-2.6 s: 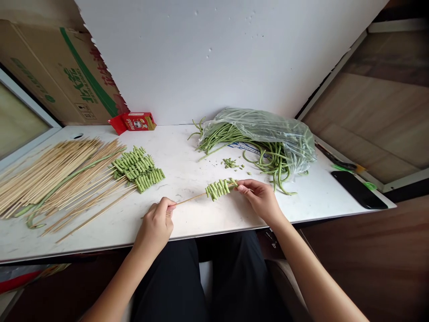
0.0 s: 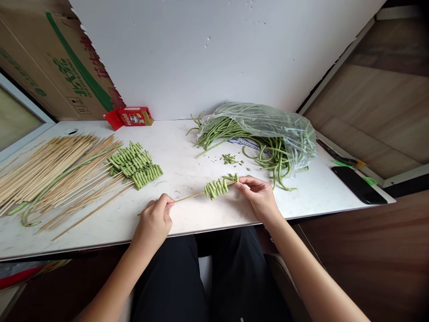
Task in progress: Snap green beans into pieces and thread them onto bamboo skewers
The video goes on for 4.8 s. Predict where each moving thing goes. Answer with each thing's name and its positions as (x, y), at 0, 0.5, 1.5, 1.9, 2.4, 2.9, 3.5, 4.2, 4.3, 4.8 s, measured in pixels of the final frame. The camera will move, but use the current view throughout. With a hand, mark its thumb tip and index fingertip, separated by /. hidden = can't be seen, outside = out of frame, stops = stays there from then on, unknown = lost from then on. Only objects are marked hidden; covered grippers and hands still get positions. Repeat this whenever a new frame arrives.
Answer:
short green bean piece: (237, 178) (236, 179) (229, 187) (230, 187) (224, 178) (226, 178) (226, 179) stops
right hand: (236, 184)/(238, 182) (240, 180)/(237, 181) (231, 187)/(230, 187) (230, 186)/(231, 190) (247, 175)/(246, 172) (235, 186)/(232, 184) (237, 183)/(232, 181) (239, 179)/(235, 175) stops

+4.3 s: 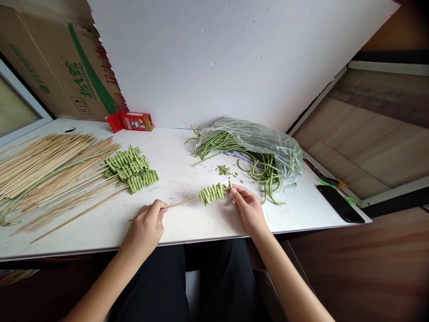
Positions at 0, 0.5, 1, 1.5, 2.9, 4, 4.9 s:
short green bean piece: (230, 186) (230, 187) (229, 189) (230, 190) (224, 193) (218, 182) (221, 186)
right hand: (232, 190)/(229, 186) (230, 191)/(229, 189) (229, 194)/(230, 191) (232, 191)/(230, 193) (225, 194)/(223, 196) (222, 192)/(221, 186) (231, 190)/(226, 188)

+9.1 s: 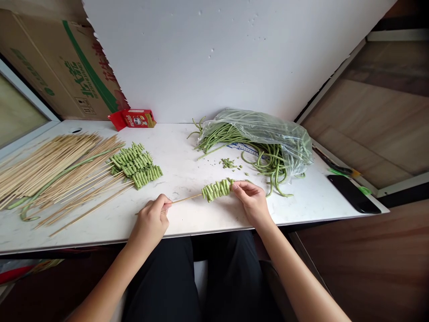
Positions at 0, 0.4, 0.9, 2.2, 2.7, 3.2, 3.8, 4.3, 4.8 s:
bamboo skewer loaded with green bean pieces: (200, 194) (200, 196) (200, 195) (123, 174) stops
thin bamboo skewer: hidden hidden hidden hidden hidden hidden (14, 161) (35, 140) (182, 187)
left hand: (164, 204)/(169, 209) (164, 204)/(169, 209) (162, 206)/(168, 209) (78, 188)/(88, 188) (62, 185)/(65, 186) (26, 183)/(17, 183) (25, 177)/(7, 185) (9, 164)/(12, 165) (144, 203)/(155, 198)

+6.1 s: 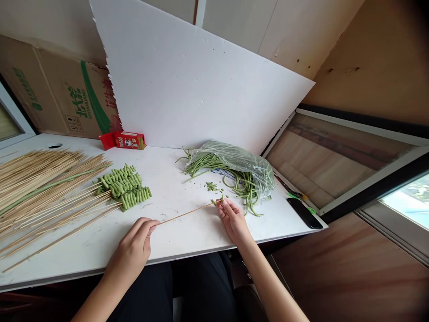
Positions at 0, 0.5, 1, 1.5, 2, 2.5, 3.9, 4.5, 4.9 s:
thin bamboo skewer: (178, 216) (178, 216) (179, 219) (178, 220) (180, 217) (180, 219) (182, 220) (188, 218) (188, 216)
left hand: (151, 229)/(160, 223) (150, 229)/(160, 224) (146, 230)/(159, 228) (144, 231)/(158, 228) (154, 227)/(158, 225) (146, 231)/(157, 230) (151, 232)/(157, 233) (159, 232)/(156, 232) (151, 231)/(154, 234)

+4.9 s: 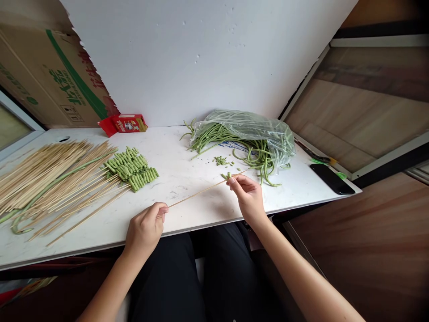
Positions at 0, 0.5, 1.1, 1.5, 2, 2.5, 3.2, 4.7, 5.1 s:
short green bean piece: (229, 177) (223, 180) (222, 181) (220, 182) (218, 184) (220, 180) (217, 185) stops
left hand: (162, 208)/(166, 211) (163, 209)/(167, 211) (165, 211)/(167, 216) (170, 211)/(169, 209) (168, 212)/(169, 216) stops
right hand: (229, 178)/(229, 182) (224, 182)/(223, 185) (224, 183)/(222, 185) (222, 185)/(221, 187) (220, 187)/(219, 189) (223, 184)/(221, 186) (219, 188)/(217, 188) (248, 178)/(239, 173) (252, 174)/(244, 168)

